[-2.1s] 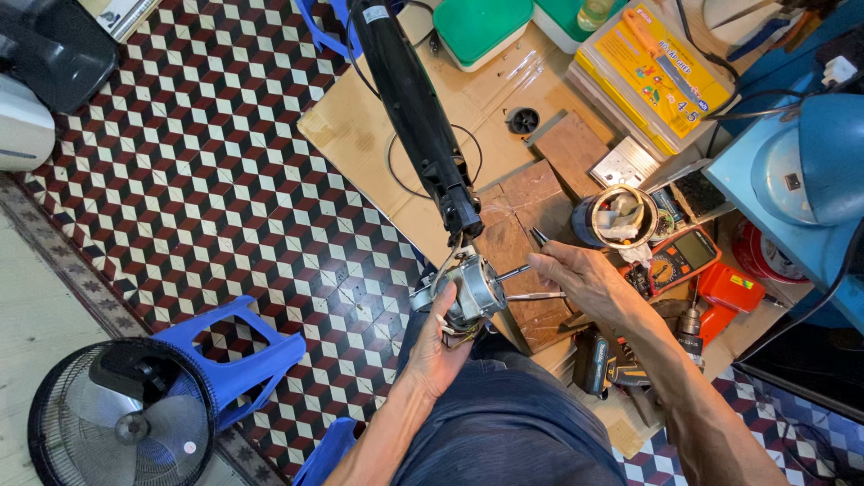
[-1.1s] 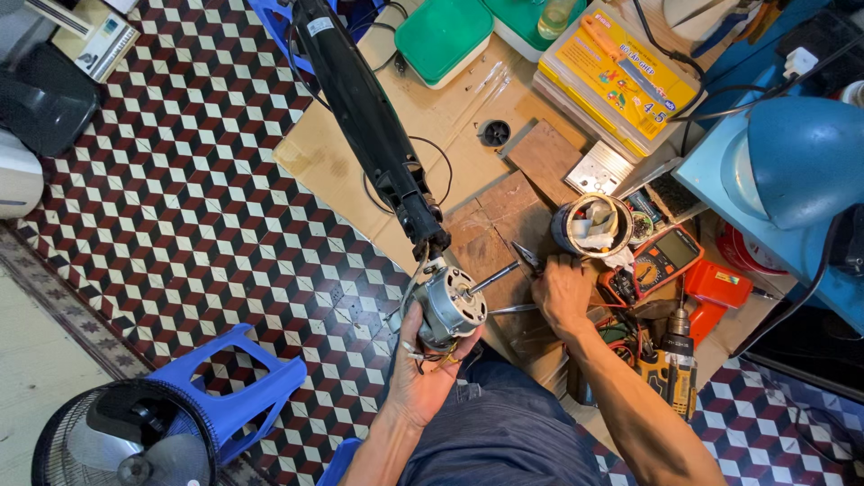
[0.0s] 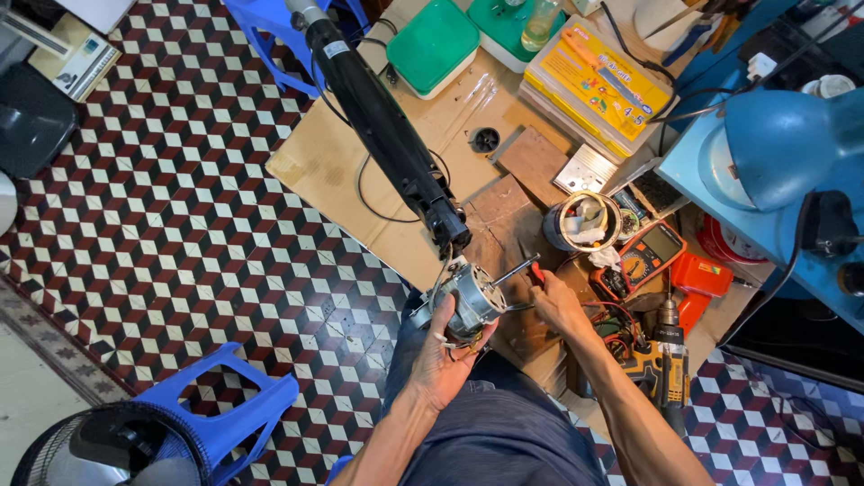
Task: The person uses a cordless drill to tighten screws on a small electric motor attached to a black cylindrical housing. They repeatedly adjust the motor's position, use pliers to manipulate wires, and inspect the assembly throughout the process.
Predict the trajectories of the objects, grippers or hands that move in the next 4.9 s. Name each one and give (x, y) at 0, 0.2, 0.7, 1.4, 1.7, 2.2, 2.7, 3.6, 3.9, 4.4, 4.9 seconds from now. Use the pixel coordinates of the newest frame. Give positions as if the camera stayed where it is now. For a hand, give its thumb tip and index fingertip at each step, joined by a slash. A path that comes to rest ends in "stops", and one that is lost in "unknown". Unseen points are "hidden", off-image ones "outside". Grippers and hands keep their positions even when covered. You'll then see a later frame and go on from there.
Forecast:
red-handled pliers: (535, 270) (517, 262) (517, 262) (517, 262) (517, 262) (517, 262) (517, 262) (532, 259) (545, 260) (541, 286) (565, 266)
left hand: (447, 301)/(469, 293) (444, 301)/(465, 293) (445, 306)/(467, 299) (449, 313)/(470, 304) (456, 316)/(469, 309) (461, 321)/(469, 309) (450, 319)/(464, 313) (455, 313)/(467, 308) (451, 312)/(465, 304) (459, 309)/(473, 303) (459, 310)/(473, 305)
right hand: (532, 285)/(535, 280) (558, 252)/(540, 261) (526, 262)/(535, 288) (525, 251)/(546, 291) (530, 253)/(551, 285) (534, 252)/(552, 282) (655, 288)/(639, 305) (528, 290)/(543, 265) (545, 271)/(537, 271) (544, 308)/(539, 279) (568, 284)/(564, 263)

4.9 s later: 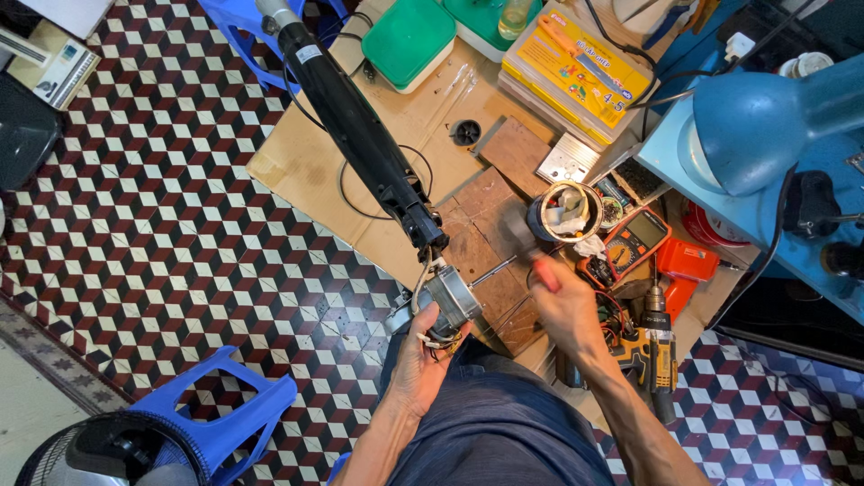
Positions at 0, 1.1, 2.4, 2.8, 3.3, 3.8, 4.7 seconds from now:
red-handled pliers: (536, 263) (555, 263) (485, 268) stops
right hand: (542, 278)/(540, 257) (549, 276)/(545, 258) (520, 262)/(492, 266) (504, 261)/(502, 277) (497, 259)/(506, 277) (505, 255)/(500, 264) (503, 249)/(504, 269)

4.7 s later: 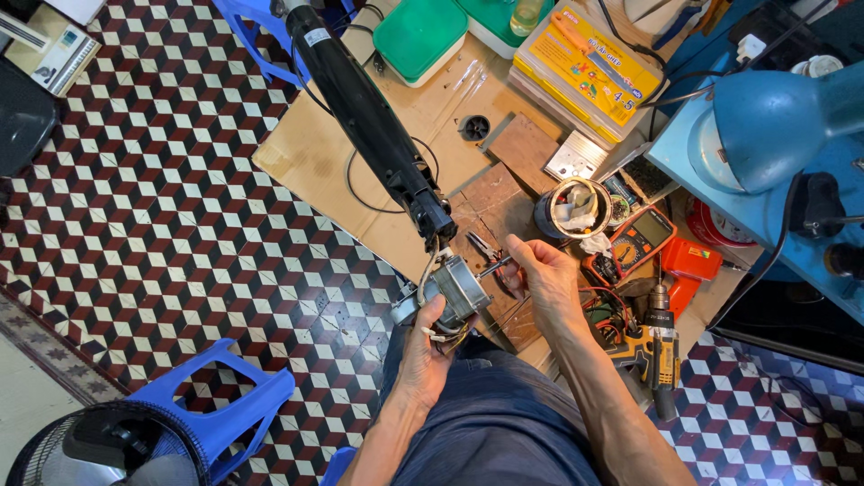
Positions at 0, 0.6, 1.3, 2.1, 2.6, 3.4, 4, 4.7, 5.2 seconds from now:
left hand: (435, 301)/(452, 292) (434, 302)/(450, 292) (435, 301)/(456, 295) (440, 307)/(457, 294) (438, 311)/(450, 295) (457, 316)/(458, 295) (449, 302)/(459, 291) (450, 289)/(462, 281) (452, 288)/(463, 280)
right hand: (513, 239)/(513, 259) (512, 246)/(521, 273) (514, 254)/(516, 274) (507, 249)/(522, 277) (503, 252)/(524, 276) (510, 238)/(527, 268) (514, 236)/(527, 270) (525, 227)/(530, 260) (527, 226)/(539, 262)

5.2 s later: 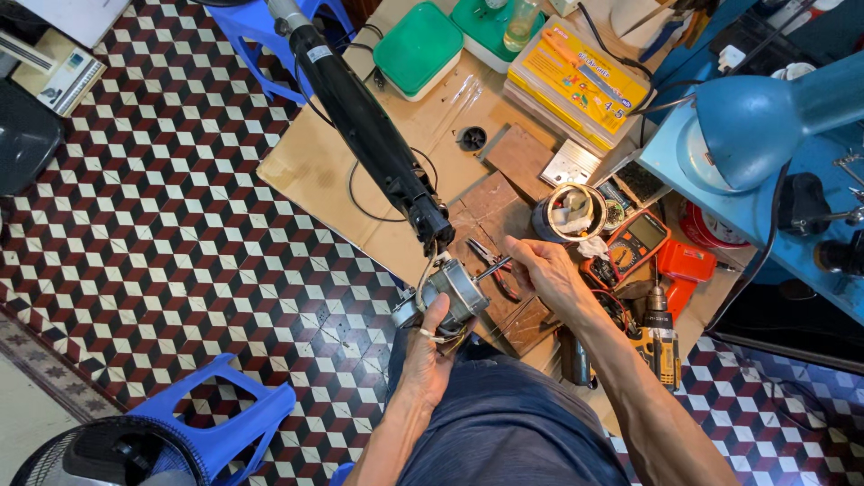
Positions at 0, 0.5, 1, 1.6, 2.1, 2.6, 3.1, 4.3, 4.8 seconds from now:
small silver electric motor: (452, 294) (444, 285) (443, 300) (445, 308) (448, 309) (450, 309) (445, 311) (444, 319) (439, 323)
red-handled pliers: (494, 267) (492, 258) (554, 246) (598, 220) (580, 236) (493, 265) (477, 254) stops
left hand: (439, 302)/(450, 293) (424, 297)/(445, 285) (426, 308)/(445, 291) (431, 317)/(449, 298) (434, 319)/(449, 301) (439, 314)/(453, 301) (436, 316)/(446, 300) (469, 328)/(450, 307) (451, 338)/(443, 307)
right hand: (511, 238)/(525, 274) (500, 279)/(507, 260) (543, 276)/(534, 264) (558, 258)/(557, 249) (556, 263)/(553, 256) (507, 272)/(510, 258) (506, 258)/(518, 284) (498, 258)/(515, 279) (512, 258)/(518, 277)

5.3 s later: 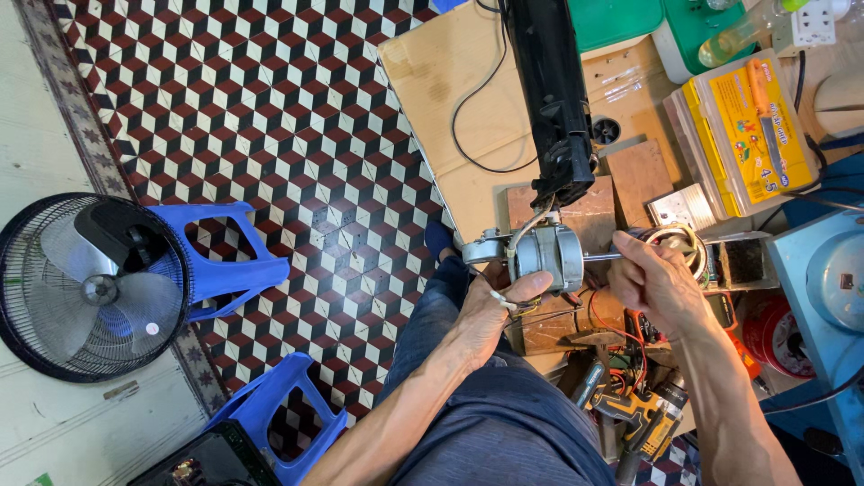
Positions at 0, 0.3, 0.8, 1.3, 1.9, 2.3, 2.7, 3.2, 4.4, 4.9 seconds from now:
small silver electric motor: (547, 259) (553, 266) (555, 258) (585, 229) (716, 166) (727, 166) (733, 182) (780, 222) stops
black cylindrical fan stand housing: (549, 68) (550, 75) (557, 59) (610, 1) outside outside outside outside stops
red-handled pliers: (558, 245) (558, 245) (558, 245) (558, 245) (558, 245) (558, 245) (558, 245) (558, 245) (556, 192) (549, 156)
yellow and black cordless drill: (653, 420) (653, 420) (653, 420) (653, 420) (653, 420) (653, 420) (653, 420) (653, 420) (641, 426) (661, 459)
left hand: (544, 281)/(537, 257) (556, 291)/(547, 265) (553, 276)/(547, 257) (582, 252)/(579, 239) (632, 237)/(623, 236) (637, 185)/(644, 182) (653, 161)/(655, 165) (772, 141)/(766, 139) (584, 202)/(592, 188) (599, 134)/(599, 156)
right hand: (624, 234)/(644, 277) (620, 246)/(628, 277) (629, 231)/(648, 277) (609, 250)/(574, 239) (746, 181)/(708, 177) (749, 180)/(718, 182) (751, 195)/(726, 212) (626, 310)/(630, 320) (615, 384)/(607, 403) (623, 405)/(629, 427)

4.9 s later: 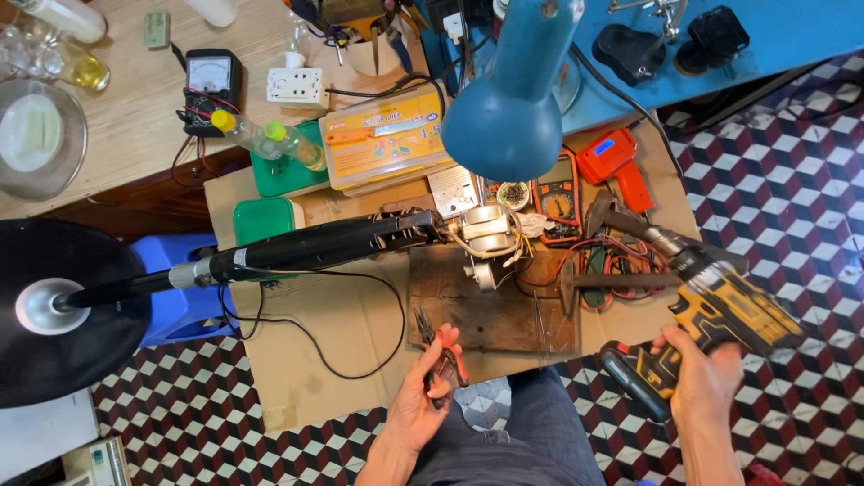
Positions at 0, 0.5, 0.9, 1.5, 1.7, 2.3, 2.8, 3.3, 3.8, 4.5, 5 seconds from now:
red-handled pliers: (437, 354) (449, 207) (464, 195) (469, 204) (471, 206) (473, 209) (481, 213) (477, 217) (484, 214) (483, 213) (467, 208)
yellow and black cordless drill: (718, 304) (576, 434) (560, 405) (553, 397) (550, 399) (546, 402) (546, 391) (537, 393) (531, 385) stops
left hand: (433, 342)/(446, 329) (429, 214)/(419, 208) (444, 202)/(446, 191) (451, 204)/(446, 203) (450, 210)/(442, 209) (454, 206)/(448, 207) (492, 210)/(446, 221) (493, 209)/(440, 221) (492, 211)/(441, 219) (490, 210)/(440, 219) (447, 216)/(437, 216)
right hand: (668, 329)/(688, 323) (546, 423)/(555, 391) (529, 394)/(532, 370) (524, 382)/(525, 363) (523, 382)/(522, 364) (521, 384)/(522, 365) (518, 373)/(526, 353) (517, 378)/(516, 359) (509, 367)/(510, 348) (507, 368)/(510, 349) (490, 360)/(491, 345)

